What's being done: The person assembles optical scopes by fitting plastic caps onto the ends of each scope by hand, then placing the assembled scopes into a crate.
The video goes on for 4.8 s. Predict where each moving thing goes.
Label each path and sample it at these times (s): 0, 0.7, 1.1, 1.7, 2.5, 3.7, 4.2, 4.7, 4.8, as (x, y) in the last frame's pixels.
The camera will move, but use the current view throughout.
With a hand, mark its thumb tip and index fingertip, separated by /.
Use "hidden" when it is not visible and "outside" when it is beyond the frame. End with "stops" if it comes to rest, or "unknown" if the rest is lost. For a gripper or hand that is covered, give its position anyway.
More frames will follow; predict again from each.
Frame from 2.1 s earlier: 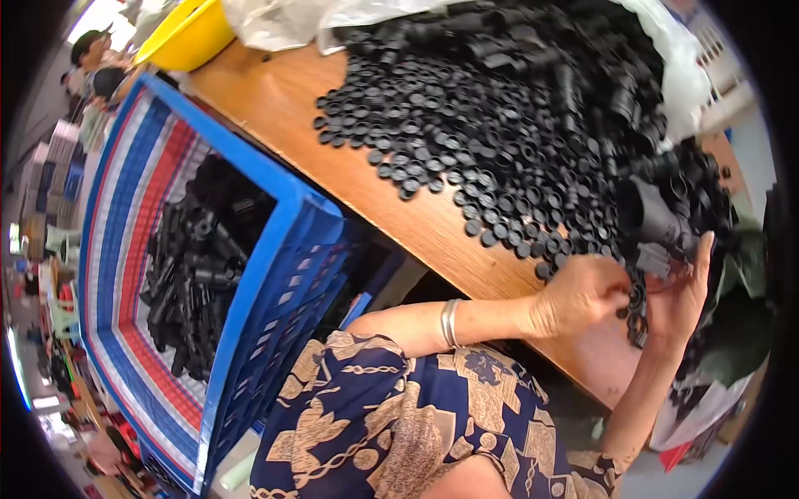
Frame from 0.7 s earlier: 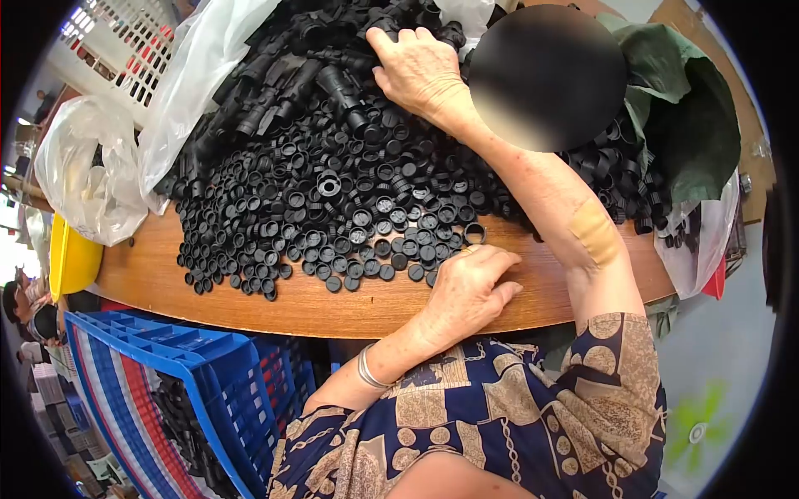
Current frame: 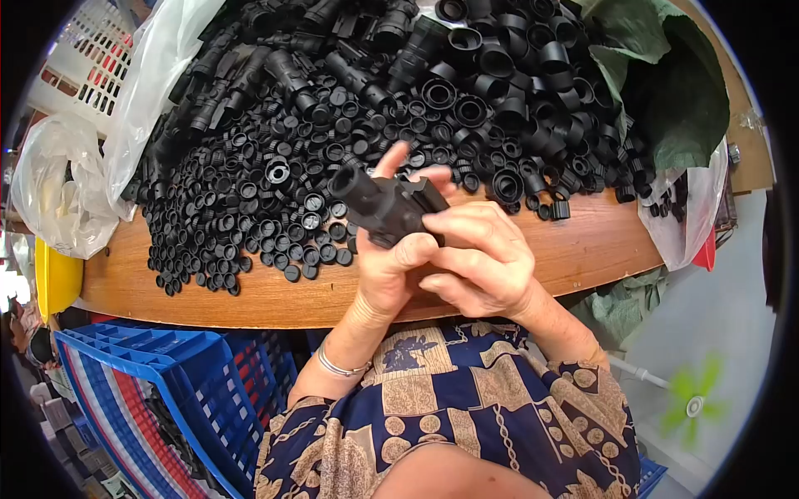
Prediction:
black plastic scope: (387, 207) (474, 260) (478, 253) (476, 244) (481, 252) (497, 287) (462, 258) (472, 270) (471, 265)
ribbed black plastic ring: (561, 210) (561, 210) (561, 210) (564, 209) (553, 218) (518, 279) (468, 227) (483, 237) (481, 230)
small black plastic cap: (544, 212) (544, 212) (544, 212) (544, 212) (544, 212) (544, 212) (538, 220) (513, 222) (508, 223)
left hand: (440, 245)/(404, 150) (463, 320)/(497, 261) (479, 313)/(490, 256) (491, 300)/(490, 244) (500, 309)/(492, 252) (493, 306)/(529, 249) (480, 295)/(461, 208) (492, 303)/(475, 217) (491, 296)/(470, 214)
right hand: (423, 280)/(437, 252) (490, 255)/(475, 199) (489, 248)/(485, 195) (557, 217)/(576, 202) (546, 239)/(552, 197) (513, 295)/(518, 272) (540, 231)/(544, 228) (514, 241)/(514, 232) (513, 241)/(508, 231)

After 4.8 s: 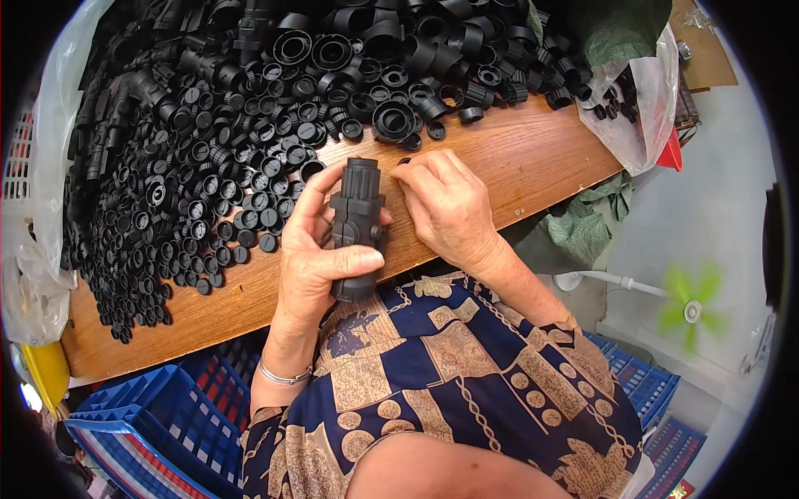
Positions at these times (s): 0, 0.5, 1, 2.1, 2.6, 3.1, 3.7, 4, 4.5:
black plastic scope: (358, 227) (345, 225) (344, 219) (335, 216) (339, 215) (349, 214) (348, 218) (462, 183) (432, 170)
ribbed black plastic ring: (361, 182) (342, 177) (336, 171) (326, 189) (331, 182) (351, 177) (311, 170) (400, 152) (386, 189)
small black plastic cap: (406, 162) (388, 164) (396, 176) (338, 242) (342, 235) (353, 230) (319, 213) hidden hidden
black eyepiece cap with hole: (471, 115) (471, 115) (471, 115) (471, 115) (471, 115) (466, 127) (393, 187) (393, 191) (378, 191)
left hand: (385, 261)/(350, 166) (316, 214)/(338, 162) (308, 192)/(337, 159) (384, 253)/(335, 180) (387, 252)/(335, 167) (393, 252)/(348, 169) (331, 231)/(333, 167) (433, 237)/(394, 169) (385, 204)/(373, 137)
right hand: (417, 182)/(405, 172) (397, 186)/(396, 166) (398, 186)/(396, 174) (366, 252)/(364, 239) (442, 151)/(446, 146) (472, 143)/(479, 138) (387, 309)/(404, 230) (440, 223)/(517, 147) (423, 193)/(441, 120)

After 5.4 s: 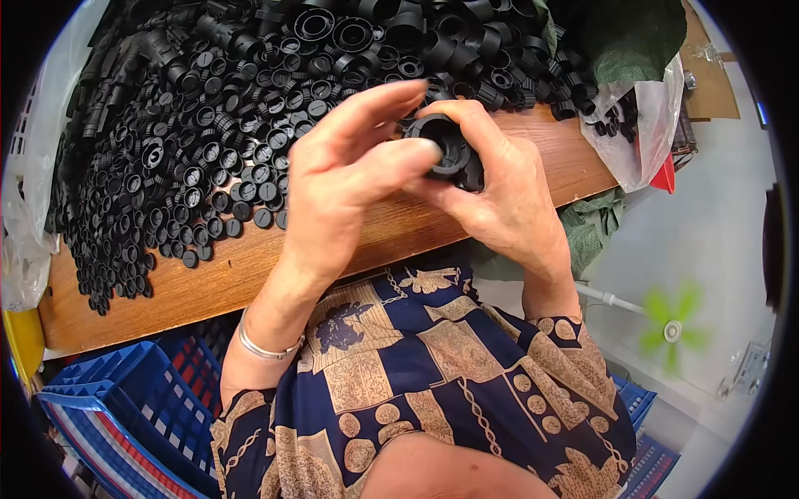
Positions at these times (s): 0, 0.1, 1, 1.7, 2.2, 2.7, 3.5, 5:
black plastic scope: (439, 147) (436, 138) (432, 155) (425, 146) (389, 176) (407, 219) (347, 181) (384, 206)
black plastic lens hood: hidden hidden hidden hidden hidden hidden (418, 98) (415, 199)
left hand: (417, 153)/(418, 88) (467, 162)/(474, 91) (440, 165)/(436, 103) (324, 159)/(327, 131) (369, 206)/(361, 149) (422, 264)/(428, 181) (380, 233)/(388, 150) (435, 243)/(413, 156)
right hand: (422, 184)/(432, 118) (430, 183)/(436, 123) (421, 182)/(432, 125) (419, 170)/(439, 121) (442, 197)/(416, 112) (437, 225)/(417, 164) (420, 122)/(439, 73) (415, 240)/(431, 211)

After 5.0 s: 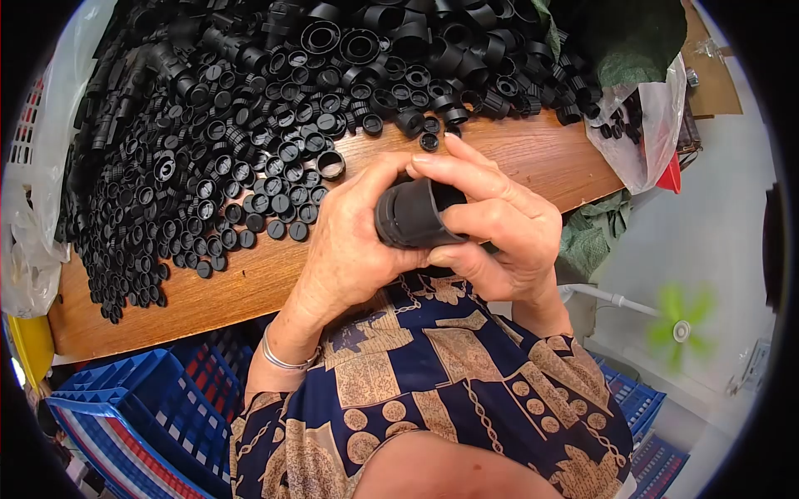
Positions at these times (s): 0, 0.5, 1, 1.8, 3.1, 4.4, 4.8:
black plastic scope: (397, 218) (406, 212) (415, 208) (410, 201) (477, 185) (439, 192) (436, 183)
black plastic lens hood: (427, 212) (432, 204) (446, 200) (431, 190) hidden (389, 193) (385, 184)
left hand: (446, 252)/(423, 169) (455, 241)/(435, 177) (451, 239)/(436, 171) (451, 229)/(430, 159) (521, 213)/(506, 166) (342, 154)/(356, 145) (323, 154)/(341, 145)
right hand: (427, 251)/(442, 224) (433, 236)/(453, 213) (449, 230)/(467, 211) (425, 219)/(449, 206) (432, 172)/(449, 175) (421, 172)/(424, 167) (428, 157)/(434, 158)

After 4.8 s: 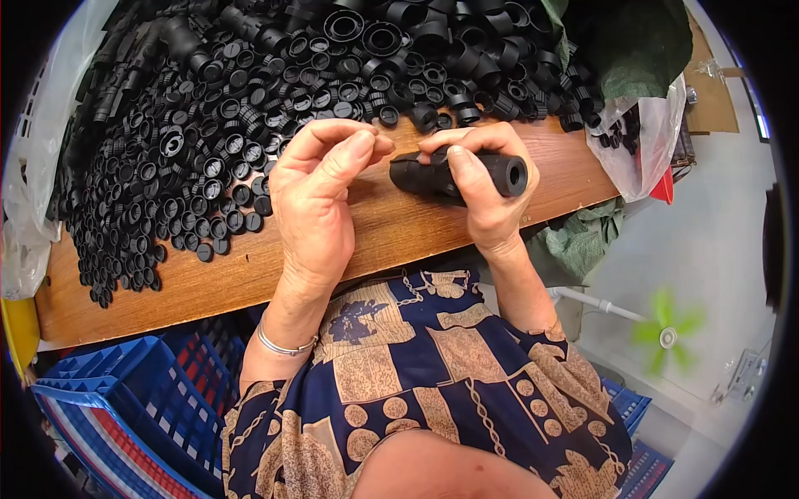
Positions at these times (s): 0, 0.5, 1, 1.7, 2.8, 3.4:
black plastic scope: (457, 175) (451, 170) (448, 181) (435, 251) (472, 158) (479, 88)
black eyepiece cap with hole: (513, 176) (517, 146) (513, 147) (460, 264) (528, 140) (551, 87)
black plastic lens hood: (407, 172) (397, 192) (395, 205) hidden (425, 168) (433, 90)
left hand: (353, 136)/(368, 129) (397, 169)/(389, 145) (449, 237)/(434, 184) (442, 269)/(447, 193) (414, 201)/(394, 165) (424, 210)/(410, 201)
right hand: (451, 149)/(456, 151) (479, 134)/(459, 124) (568, 147)/(476, 118) (398, 313)/(430, 236) (504, 140)/(506, 116) (581, 94)/(547, 55)

